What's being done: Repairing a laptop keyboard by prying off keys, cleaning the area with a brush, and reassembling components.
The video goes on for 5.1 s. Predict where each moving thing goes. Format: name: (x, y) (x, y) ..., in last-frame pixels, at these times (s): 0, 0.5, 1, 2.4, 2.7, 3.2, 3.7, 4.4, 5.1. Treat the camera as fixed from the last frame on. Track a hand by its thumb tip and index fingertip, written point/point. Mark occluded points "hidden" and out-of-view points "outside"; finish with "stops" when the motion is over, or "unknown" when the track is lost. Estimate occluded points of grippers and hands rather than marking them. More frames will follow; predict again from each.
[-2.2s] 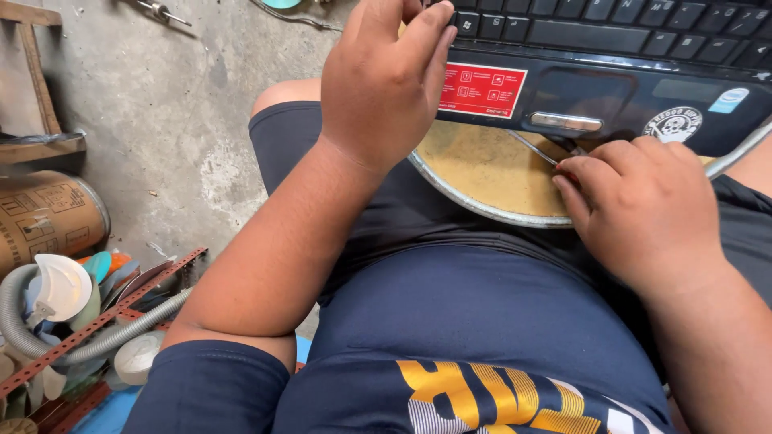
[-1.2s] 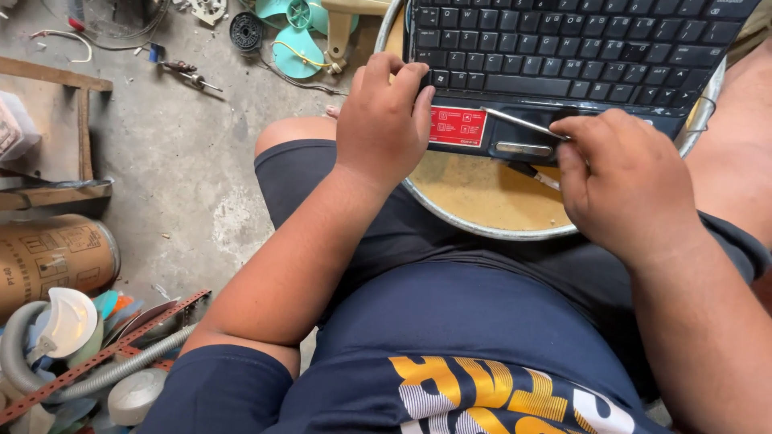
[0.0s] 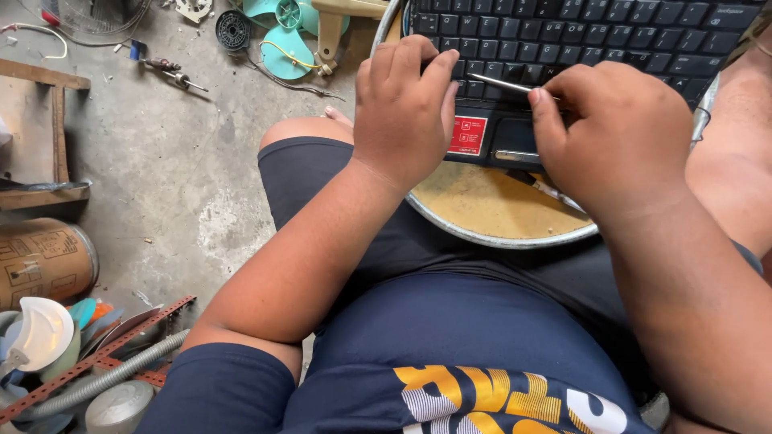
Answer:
thin metal screwdriver: (516, 88) (518, 82) (515, 83) (502, 88) (502, 87) (504, 82) (492, 82) (500, 77) (569, 141)
black keycap: (458, 70) (458, 70) (458, 70) hidden hidden hidden hidden (454, 61) (459, 165)
left hand: (447, 82)/(451, 50) (446, 82)/(452, 58) (450, 78)/(451, 58) (443, 85)/(457, 57) (442, 86)/(456, 58) (437, 80)/(448, 57) (442, 76)/(451, 61) (446, 69)/(452, 57) (446, 165)/(454, 156)
right hand: (549, 88)/(559, 95) (551, 80)/(566, 84) (545, 83)/(563, 94) (527, 87)/(544, 102) (528, 89)/(543, 103) (533, 93)/(534, 106) (515, 97)/(523, 118) (523, 87)/(532, 95) (586, 157)/(587, 157)

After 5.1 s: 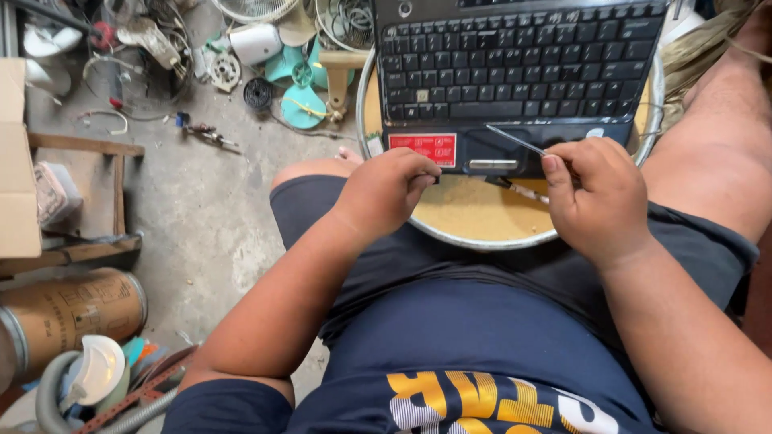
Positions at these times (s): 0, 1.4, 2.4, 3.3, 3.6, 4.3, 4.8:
thin metal screwdriver: (531, 147) (524, 190) (715, 35) (479, 106) (477, 112) stops
black keycap: (434, 180) (421, 182) (416, 194) stops
left hand: (426, 181)/(431, 173) (414, 191)/(411, 182) (418, 152)/(420, 141) (424, 111)/(430, 97) (422, 114)/(427, 107) (438, 128)/(438, 118) (432, 108)/(433, 97)
right hand: (549, 160)/(550, 160) (543, 187)/(546, 176) (713, 61)/(686, 81) (501, 100)/(525, 119) (496, 102)/(519, 114) (491, 118)/(514, 115) (493, 117)/(511, 117)

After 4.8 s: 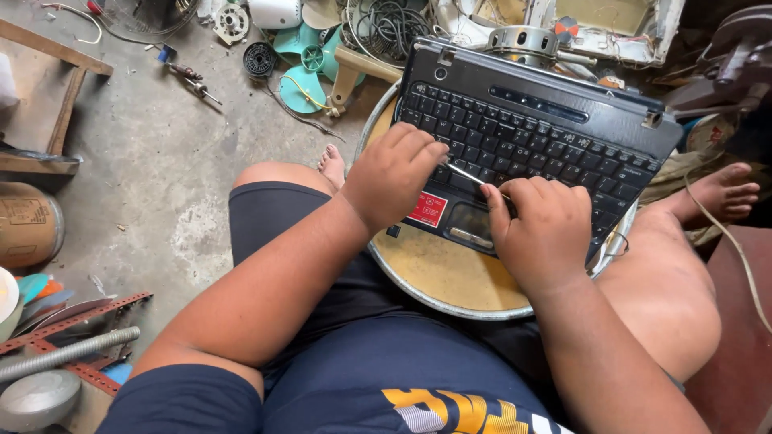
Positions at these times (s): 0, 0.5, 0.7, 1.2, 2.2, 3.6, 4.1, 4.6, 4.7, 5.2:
thin metal screwdriver: (475, 180) (478, 198) (452, 220) (430, 231) (506, 197) (508, 196) (506, 197) (508, 193) (506, 197) (491, 198)
black keycap: (443, 158) (425, 193) (419, 206) (403, 237) hidden (417, 239) stops
left hand: (439, 156)/(443, 146) (443, 246)/(455, 233) (415, 234)/(422, 219) (400, 217)/(392, 220) (453, 181)/(462, 158) (465, 176)/(473, 155) (465, 176)/(475, 155) (468, 165)/(475, 157) (469, 166)/(474, 158) (469, 170)/(468, 158)
right hand: (489, 185)/(504, 192) (468, 231)/(461, 236) (448, 245)/(446, 239) (429, 245)/(434, 238) (522, 214)/(530, 211) (528, 209)/(535, 212) (528, 213)/(532, 216) (526, 211)/(527, 217) (520, 215)/(522, 221) (510, 218)/(492, 231)

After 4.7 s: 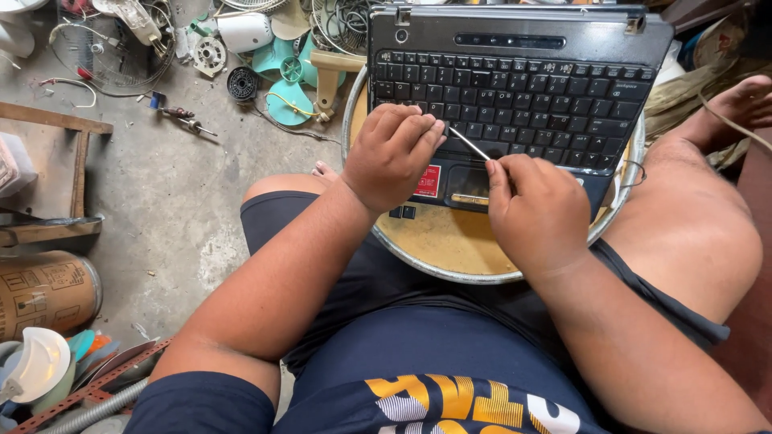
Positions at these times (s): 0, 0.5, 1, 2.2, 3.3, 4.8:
thin metal screwdriver: (478, 151) (468, 158) (467, 160) (423, 214) (497, 226) (481, 161)
left hand: (439, 132)/(439, 122) (440, 136)/(434, 124) (432, 184)/(433, 172) (396, 211)/(384, 213) (437, 273)/(431, 172) (437, 150)/(436, 137)
right hand: (494, 164)/(499, 171) (489, 172)/(476, 190) (469, 184)/(465, 198) (434, 228)/(438, 212) (460, 245)/(454, 270) (504, 168)/(517, 169)

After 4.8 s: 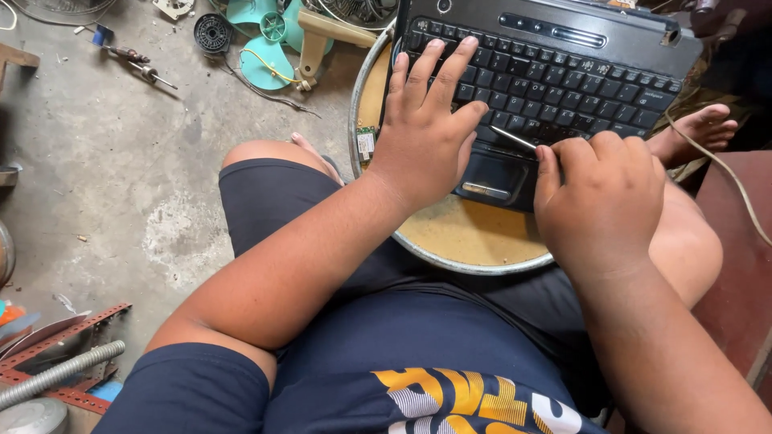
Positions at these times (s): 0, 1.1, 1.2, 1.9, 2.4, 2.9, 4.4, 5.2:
thin metal screwdriver: (523, 142) (520, 142) (519, 139) (503, 142) (492, 186) (477, 196) (450, 212) (551, 153)
left hand: (472, 126)/(474, 111) (474, 130)/(478, 123) (473, 128)/(475, 124) (473, 124)/(484, 107) (471, 216)/(479, 207) (473, 228)/(481, 205) (431, 157)/(430, 135) (493, 146)/(501, 123)
right hand: (547, 152)/(560, 155) (533, 151)/(536, 145) (533, 151)/(534, 145) (516, 167)/(510, 168) (478, 203)/(480, 219) (483, 219)/(478, 225) (450, 221)/(457, 205) (573, 167)/(576, 167)

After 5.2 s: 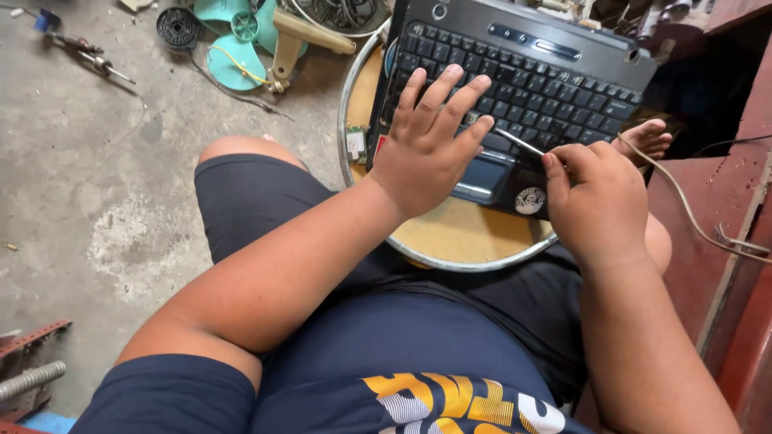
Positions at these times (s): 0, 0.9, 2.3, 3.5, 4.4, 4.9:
thin metal screwdriver: (531, 148) (522, 139) (542, 140) (436, 197) (481, 184) (533, 141)
left hand: (478, 140)/(486, 118) (478, 123)/(481, 112) (498, 139)/(498, 124) (409, 166)/(417, 166) (418, 127)/(425, 117) (494, 127)/(507, 100)
right hand: (551, 161)/(553, 161) (540, 148)/(546, 146) (542, 170)/(525, 174) (444, 210)/(449, 195) (500, 195)/(506, 192) (553, 146)/(568, 152)

